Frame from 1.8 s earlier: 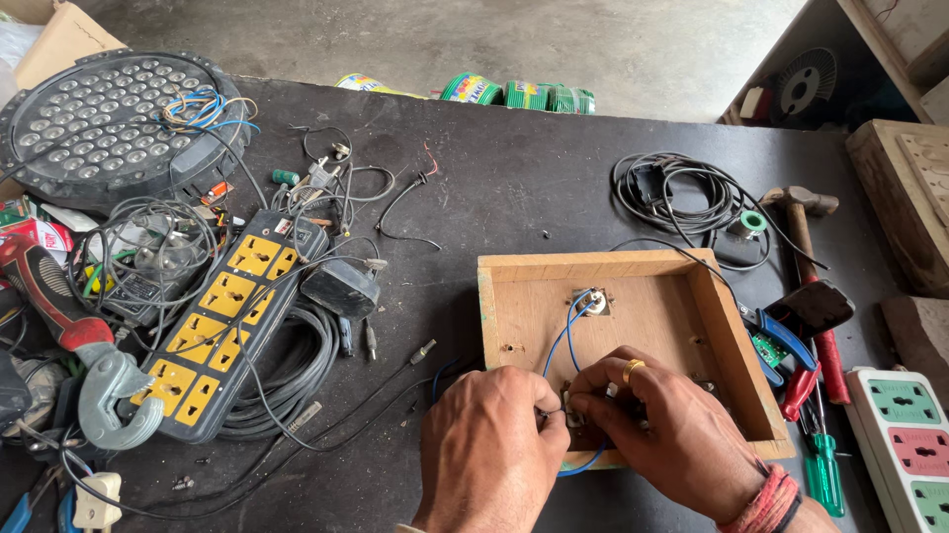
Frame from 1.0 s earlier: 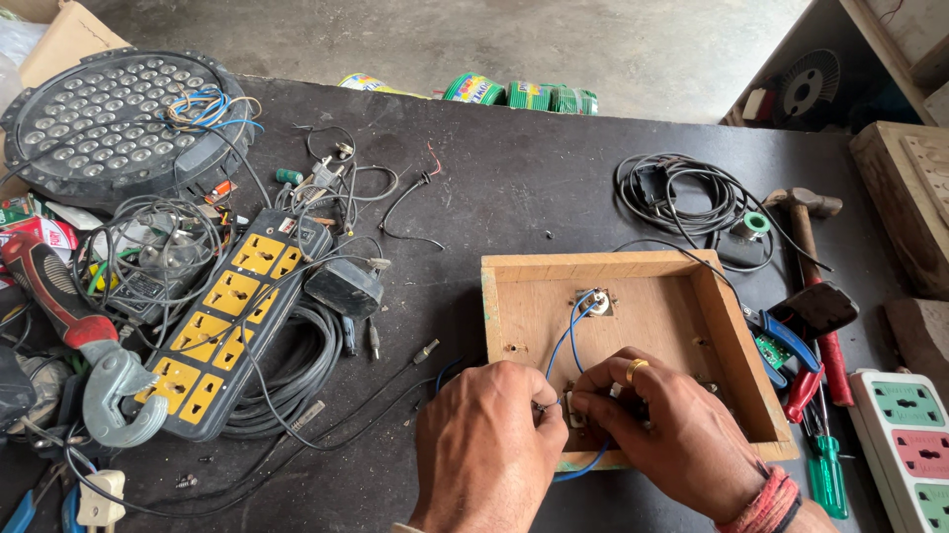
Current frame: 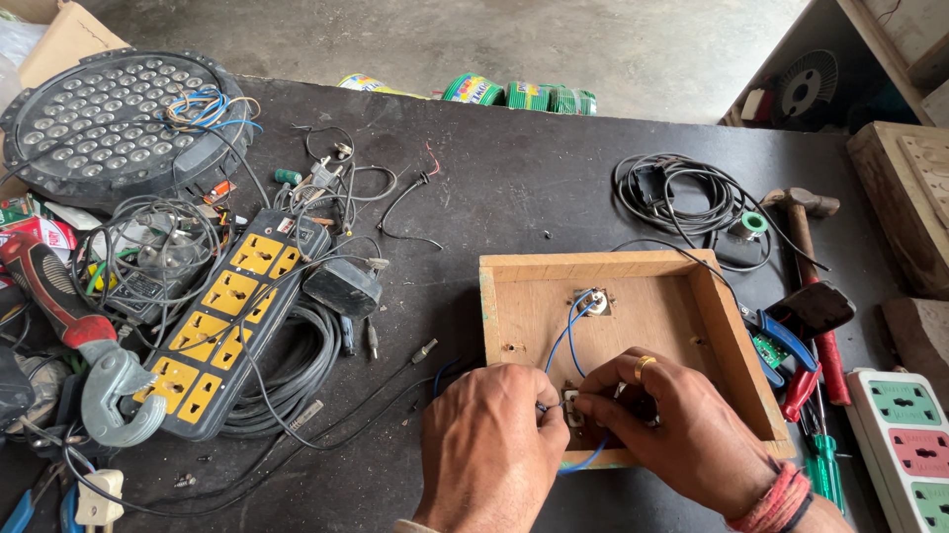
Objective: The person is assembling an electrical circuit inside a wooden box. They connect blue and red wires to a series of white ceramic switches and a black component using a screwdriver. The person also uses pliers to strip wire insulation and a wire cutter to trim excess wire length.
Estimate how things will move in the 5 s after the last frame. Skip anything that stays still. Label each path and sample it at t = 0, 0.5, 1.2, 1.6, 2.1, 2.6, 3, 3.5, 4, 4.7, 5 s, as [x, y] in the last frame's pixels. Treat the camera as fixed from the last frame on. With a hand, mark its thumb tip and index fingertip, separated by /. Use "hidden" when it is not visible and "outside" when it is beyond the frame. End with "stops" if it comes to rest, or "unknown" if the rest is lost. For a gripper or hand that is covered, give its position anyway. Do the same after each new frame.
loose blue wire: [572, 468] [574, 466] [577, 468] [580, 463] [580, 453] [581, 460] [582, 451] stops
left hand: [555, 416]/[543, 403] [561, 419]/[548, 405] [563, 415]/[550, 402] [562, 405]/[549, 400] [551, 401]/[549, 385] [546, 407]/[547, 391] [545, 397]/[543, 385] [547, 403]/[544, 394] [546, 399]/[545, 388] [552, 403]/[552, 388] [548, 415]/[548, 392]

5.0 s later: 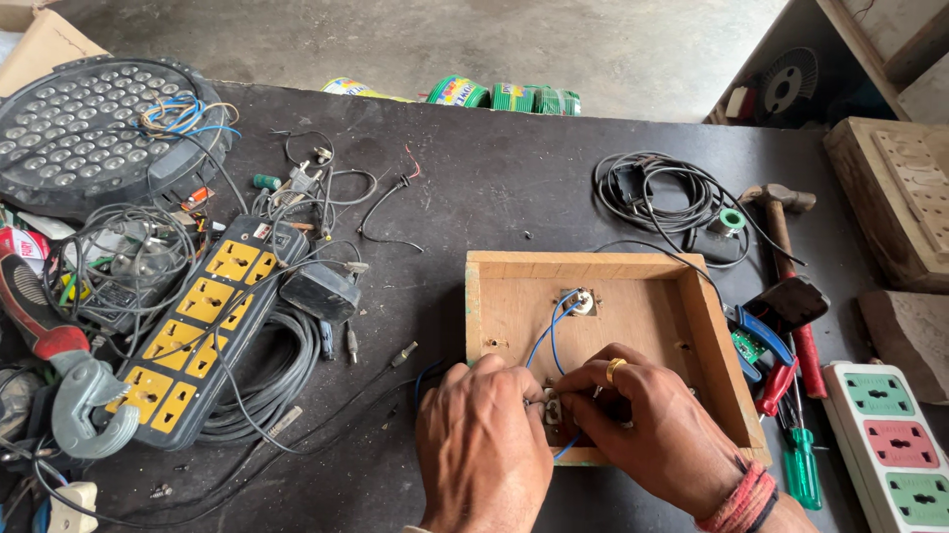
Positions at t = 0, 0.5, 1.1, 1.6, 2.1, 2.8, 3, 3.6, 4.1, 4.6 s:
left hand: [530, 418]/[530, 396] [532, 416]/[533, 395] [532, 408]/[534, 382] [532, 408]/[532, 382] [539, 399]/[536, 380] [536, 414]/[533, 401] [536, 410]/[529, 396] [536, 416]/[531, 403] [534, 419]/[525, 404] [534, 405]/[525, 401]
right hand: [575, 406]/[557, 387] [570, 407]/[559, 389] [575, 408]/[555, 389] [578, 406]/[563, 390] [581, 406]/[563, 388] [581, 405]/[567, 386] [574, 404]/[566, 388] [564, 411]/[564, 407] [572, 401]/[558, 388] [565, 399]/[562, 384]

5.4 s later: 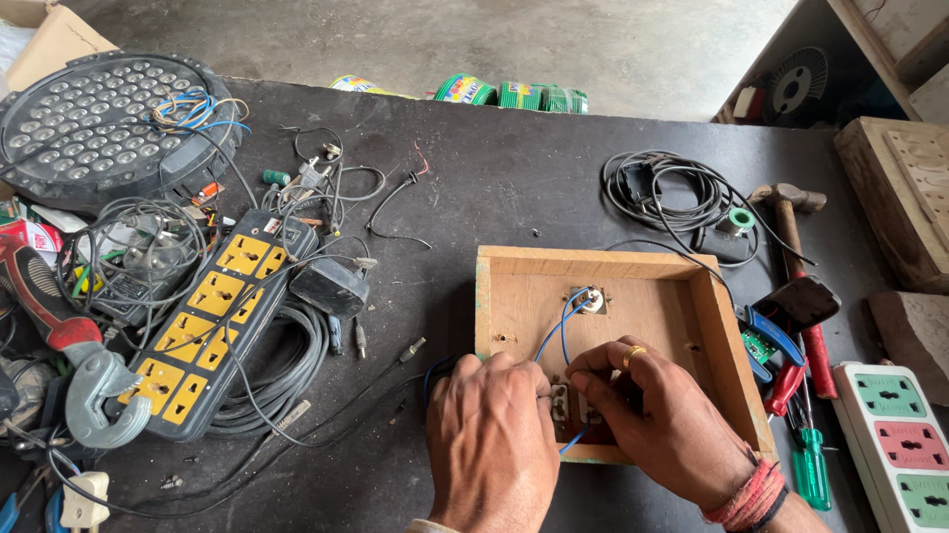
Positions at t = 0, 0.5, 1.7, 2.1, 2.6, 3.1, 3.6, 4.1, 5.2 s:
right hand: [577, 382]/[576, 375] [566, 399]/[568, 391] [577, 399]/[563, 382] [565, 407]/[564, 387] [574, 403]/[564, 388] [581, 384]/[573, 376] [580, 384]/[575, 373] [583, 389]/[574, 382] [583, 393]/[565, 376]

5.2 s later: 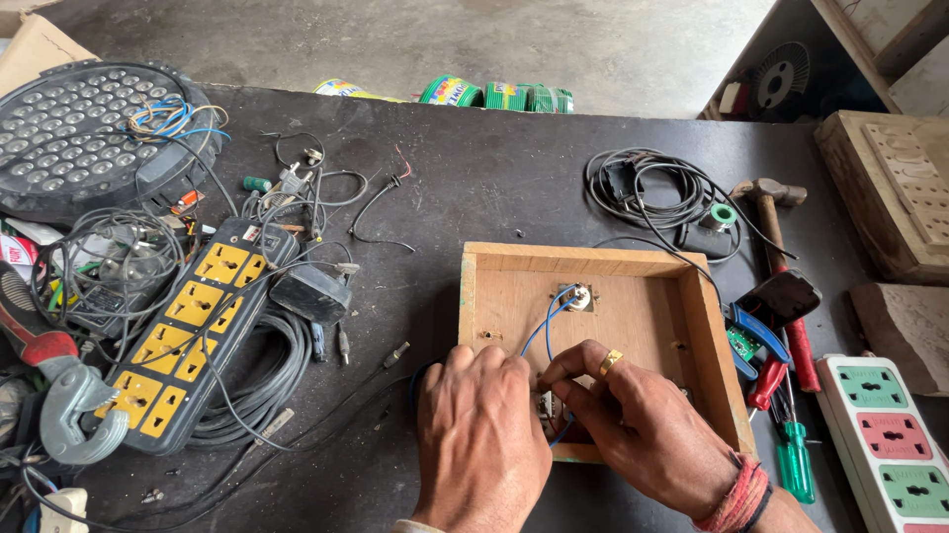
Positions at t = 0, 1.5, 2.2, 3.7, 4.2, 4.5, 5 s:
left hand: [522, 390]/[515, 380] [525, 394]/[513, 387] [525, 395]/[514, 370] [521, 397]/[518, 389] [532, 389]/[528, 384] [542, 398]/[531, 389] [534, 392]/[524, 380]
right hand: [564, 395]/[547, 379] [563, 387]/[553, 368] [560, 393]/[551, 372] [561, 401]/[554, 393] [606, 370]/[603, 348] [617, 369]/[601, 348] [578, 396]/[555, 377]

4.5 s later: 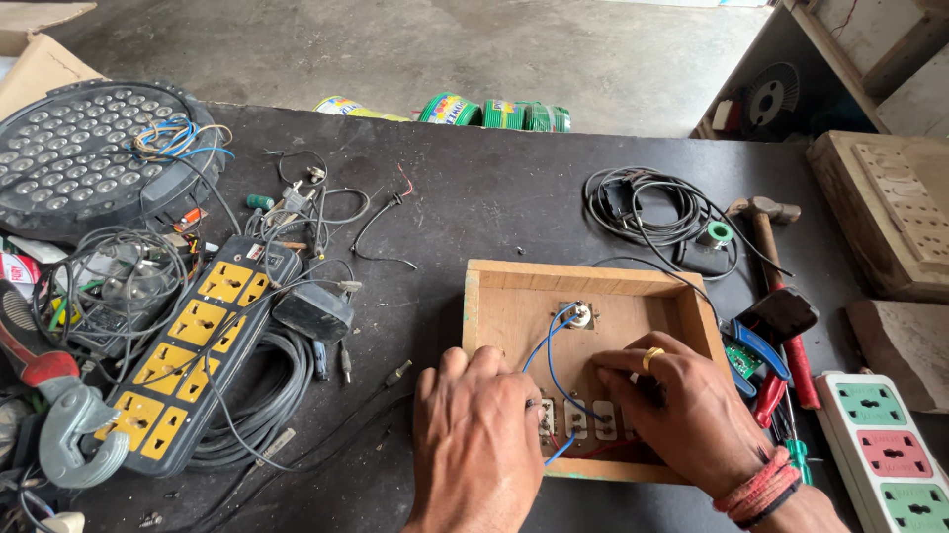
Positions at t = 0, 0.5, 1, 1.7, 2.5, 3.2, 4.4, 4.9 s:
right hand: [614, 382]/[598, 361] [575, 410]/[553, 391] [558, 406]/[548, 402] [556, 414]/[543, 392] [551, 413]/[550, 396] [649, 380]/[636, 358] [556, 424]/[548, 399] [553, 420]/[547, 402]

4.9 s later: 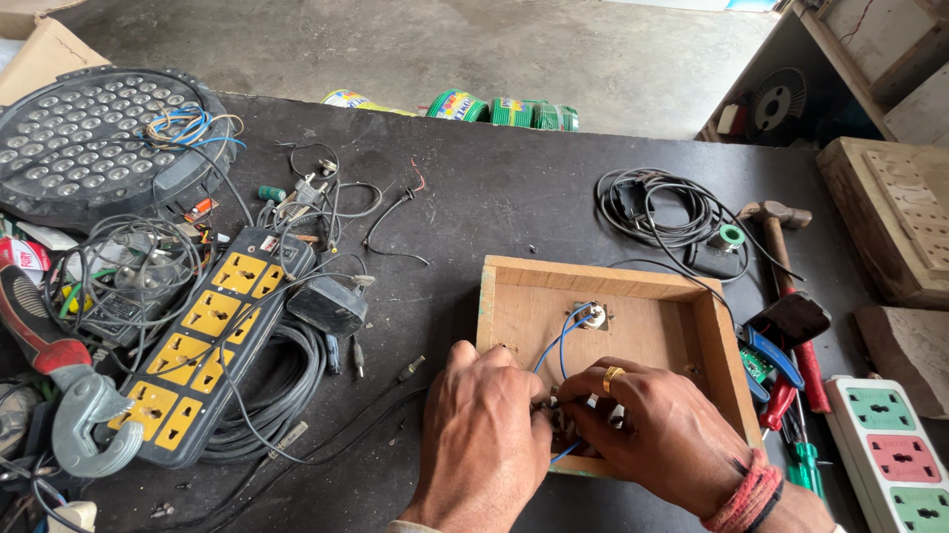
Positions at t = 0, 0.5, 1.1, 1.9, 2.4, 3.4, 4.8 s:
red-handled screwdriver: [778, 401] [778, 401] [778, 401] [778, 401] [778, 401] [778, 401] [841, 400]
right hand: [569, 416]/[563, 398] [569, 416]/[557, 402] [561, 412]/[566, 396] [564, 412]/[571, 394] [563, 412]/[559, 394] [770, 404]/[815, 391] [779, 396]/[813, 335]

